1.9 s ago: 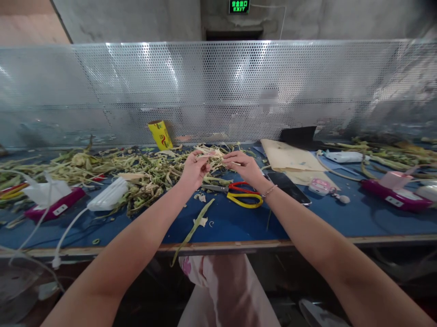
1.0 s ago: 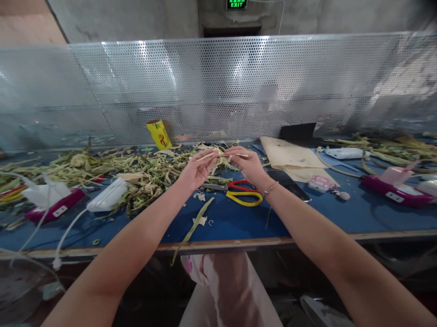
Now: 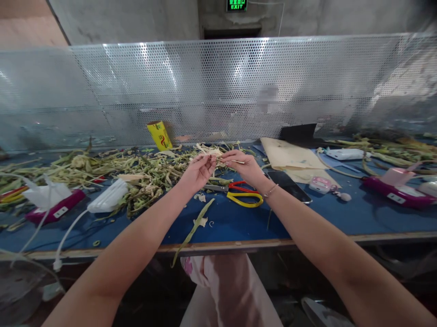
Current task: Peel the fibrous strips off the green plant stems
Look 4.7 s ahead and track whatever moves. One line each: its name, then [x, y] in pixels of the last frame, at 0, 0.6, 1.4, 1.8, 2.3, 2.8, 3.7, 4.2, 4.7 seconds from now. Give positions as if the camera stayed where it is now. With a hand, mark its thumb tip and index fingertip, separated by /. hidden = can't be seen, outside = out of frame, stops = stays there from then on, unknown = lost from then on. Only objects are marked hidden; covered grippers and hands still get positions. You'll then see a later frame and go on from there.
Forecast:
thin pale green plant stem: [219, 159] [220, 163] [218, 169] [215, 172] [216, 167] [221, 166] [221, 165] [223, 162] [224, 162]
left hand: [209, 156]/[208, 156] [219, 159]/[217, 163] [220, 162]/[218, 165] [218, 166]/[216, 166] [221, 170]/[219, 169] [225, 173]/[224, 173] [224, 175]/[221, 172] [224, 171]/[222, 161] [226, 173]/[224, 161]
right hand: [225, 164]/[221, 162] [230, 164]/[220, 166] [223, 169]/[219, 171] [221, 175]/[214, 174] [219, 170]/[216, 171] [222, 166]/[220, 168] [221, 166]/[221, 168] [222, 161]/[223, 165] [222, 161]/[224, 164]

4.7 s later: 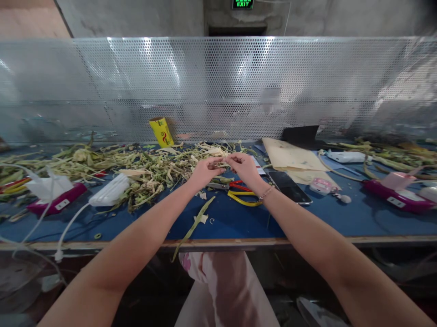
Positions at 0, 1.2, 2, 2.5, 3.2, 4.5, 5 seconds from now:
left hand: [227, 171]/[226, 159] [226, 169]/[225, 164] [222, 160]/[218, 163] [219, 158]/[217, 162] [221, 160]/[218, 163] [222, 168]/[221, 173] [222, 166]/[222, 171]
right hand: [224, 159]/[225, 163] [224, 160]/[225, 163] [224, 160]/[225, 158] [220, 167]/[221, 157] [226, 162]/[228, 163] [223, 164]/[216, 161] [227, 162]/[221, 162]

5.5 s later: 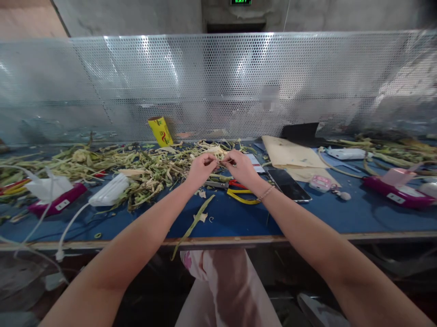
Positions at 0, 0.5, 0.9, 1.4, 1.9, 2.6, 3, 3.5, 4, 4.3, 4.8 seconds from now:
left hand: [218, 162]/[217, 163] [220, 164]/[220, 165] [220, 165]/[221, 167] [222, 162]/[219, 166] [222, 161]/[220, 165] [223, 171]/[219, 165] [223, 165]/[217, 160] stops
right hand: [224, 163]/[225, 166] [224, 156]/[222, 161] [223, 155]/[224, 158] [223, 163]/[223, 163] [226, 155]/[226, 156] [221, 163]/[223, 165] [223, 161]/[222, 156] [224, 160]/[222, 160] [227, 163]/[223, 163] stops

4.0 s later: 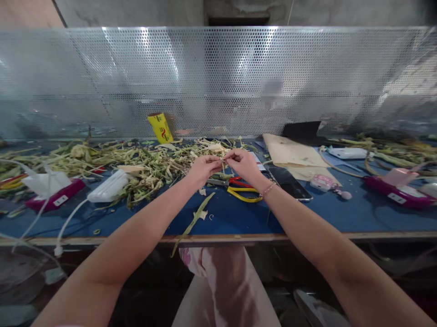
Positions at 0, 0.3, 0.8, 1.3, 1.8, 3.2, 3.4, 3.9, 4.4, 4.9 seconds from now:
thin pale green plant stem: [223, 163] [224, 161] [224, 161] [224, 160] [224, 161] [223, 160] [222, 159] [220, 157] [217, 156] [213, 159]
left hand: [223, 162]/[220, 161] [222, 163]/[220, 160] [221, 161]/[221, 160] [222, 160]/[220, 161] [223, 163]/[221, 162] [222, 160]/[220, 160] [222, 159]/[220, 160] [219, 155]/[216, 160] [213, 152]/[209, 157] [207, 153]/[208, 157]
right hand: [228, 160]/[224, 161] [230, 160]/[226, 160] [229, 160]/[226, 160] [229, 160]/[226, 159] [230, 161]/[227, 162] [228, 159]/[222, 161] [227, 160]/[220, 161] [228, 156]/[219, 154] [227, 156]/[219, 152] [222, 163]/[211, 156]

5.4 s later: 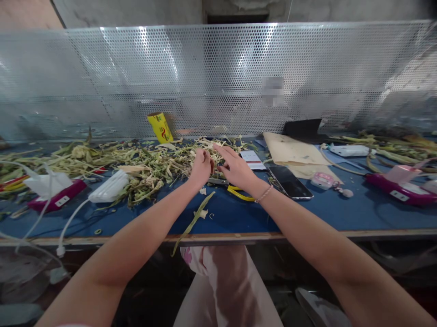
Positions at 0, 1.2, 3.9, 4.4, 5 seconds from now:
right hand: [223, 167]/[210, 146] [227, 163]/[220, 138] [220, 159]/[222, 162] [226, 155]/[227, 158] [221, 158]/[222, 161]

